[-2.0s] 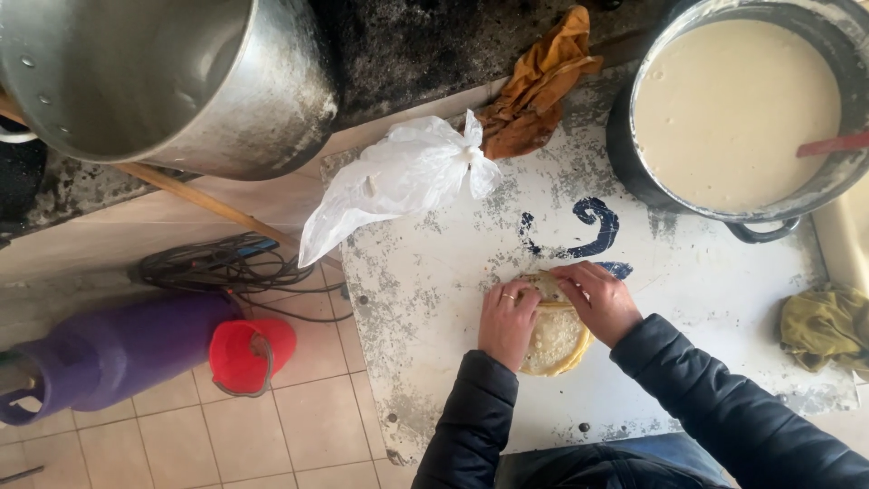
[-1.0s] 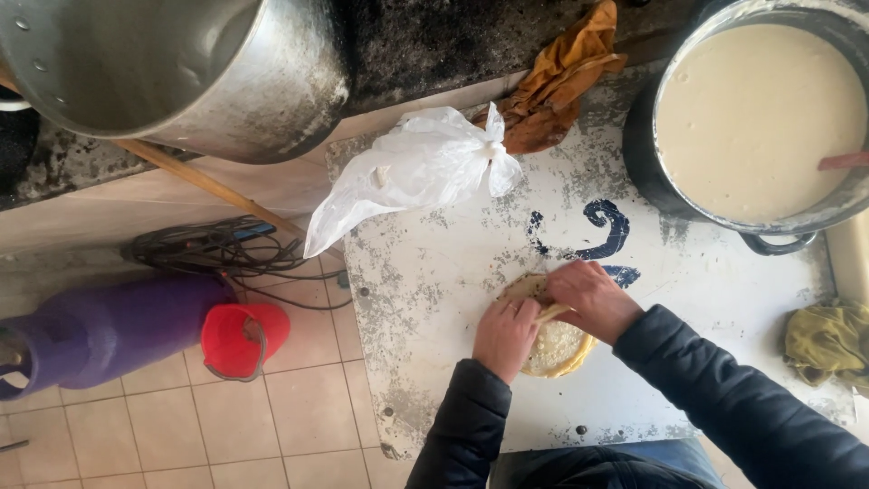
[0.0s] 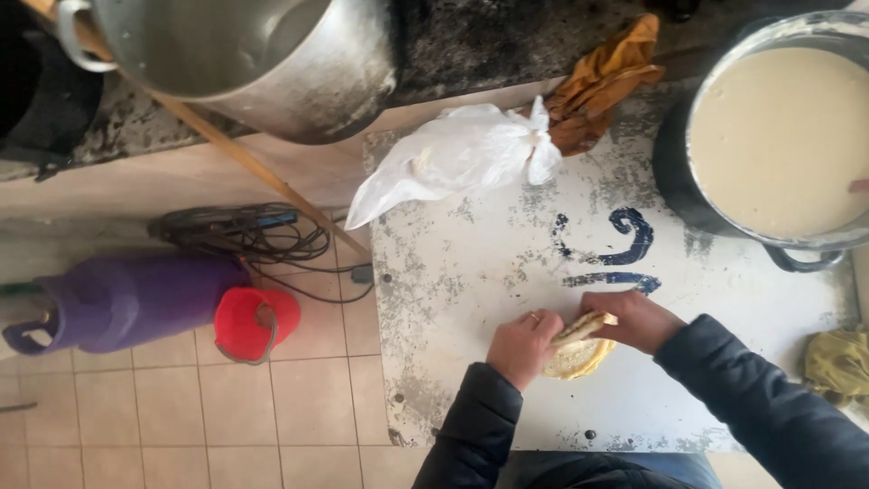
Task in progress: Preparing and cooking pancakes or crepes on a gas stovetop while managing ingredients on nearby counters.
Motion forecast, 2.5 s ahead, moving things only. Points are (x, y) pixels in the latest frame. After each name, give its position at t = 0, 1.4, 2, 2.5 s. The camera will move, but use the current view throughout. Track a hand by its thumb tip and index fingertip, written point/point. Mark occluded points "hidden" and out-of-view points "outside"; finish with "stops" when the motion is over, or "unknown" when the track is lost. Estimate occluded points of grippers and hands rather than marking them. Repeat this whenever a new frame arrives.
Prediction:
stack of crepes: (576, 348) (432, 316) stops
olive-yellow cloth: (838, 364) (780, 351) (500, 313) (495, 335)
left hand: (563, 340)/(551, 330) (464, 327)/(443, 294) (454, 436)/(429, 413) (436, 454)/(415, 431)
right hand: (586, 334)/(584, 319) (768, 352)/(774, 342) (519, 323)/(488, 307) (508, 364)/(485, 334)

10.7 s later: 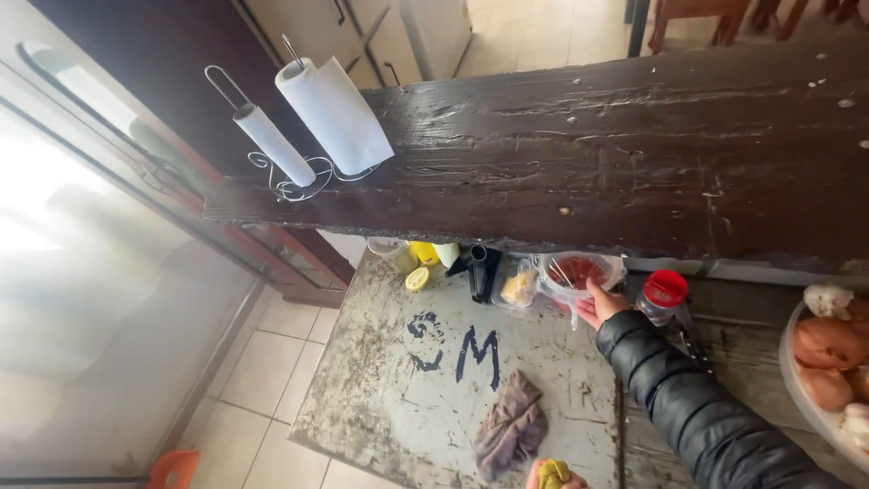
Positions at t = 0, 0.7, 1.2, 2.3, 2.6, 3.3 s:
olive-yellow cloth: hidden (575, 440) (583, 416) (515, 371) stops
plastic bowl of tomato salsa: (578, 273) (583, 372) stops
black-handled spoon: hidden (595, 403) (601, 396) (597, 386) stops
clear plastic wrap: (578, 270) (591, 375) (588, 366) (578, 362) stops
right hand: (592, 276)/(588, 283) (640, 408)/(626, 409) (599, 401)/(598, 393) (616, 404)/(614, 390) (621, 388)/(626, 379) (617, 395)/(620, 382)

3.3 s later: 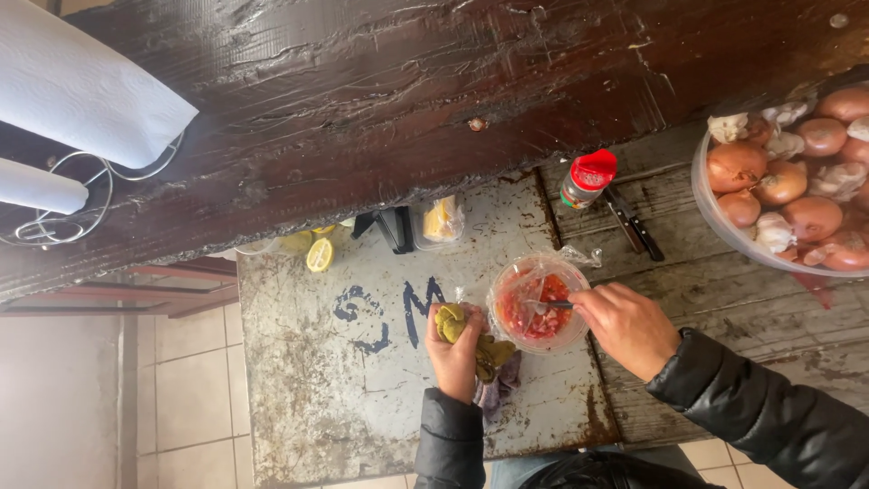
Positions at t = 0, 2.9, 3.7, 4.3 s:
olive-yellow cloth: (470, 337) (481, 336) (525, 370) (518, 374)
black-handled spoon: (554, 304) (738, 334) (565, 286) (556, 286)
clear plastic wrap: (524, 285) (524, 285) (536, 305) (541, 297)
left hand: (477, 317)/(466, 316) (491, 318)/(481, 315) (590, 386)/(589, 373) (581, 377)/(578, 370)
right hand: (580, 313)/(577, 299) (795, 256)/(790, 264) (563, 281)/(577, 254) (580, 257)/(577, 251)

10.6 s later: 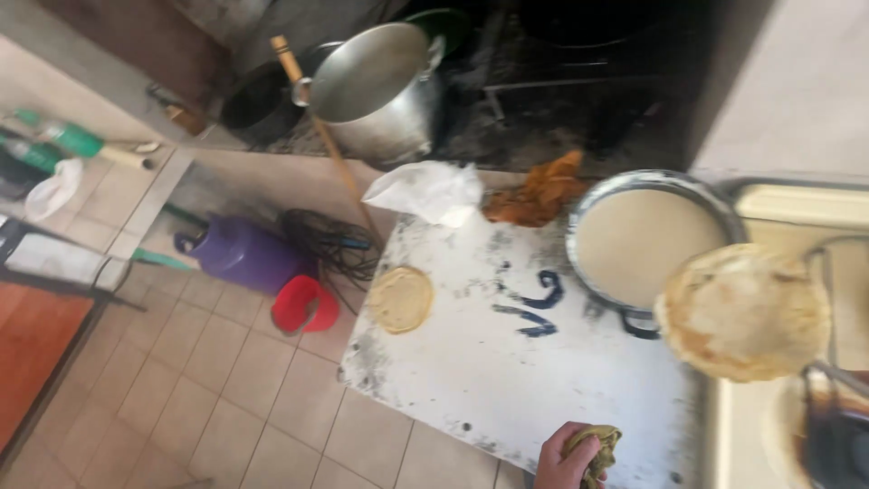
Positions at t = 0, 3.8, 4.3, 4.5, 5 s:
olive-yellow cloth: (595, 451) hidden (670, 469) (624, 462) (631, 424)
slotted metal spatula: (828, 372) outside outside (805, 386) outside
browned crepe: (744, 312) hidden (445, 304) stops
right hand: (798, 389)/(779, 379) outside outside outside/(850, 483) outside

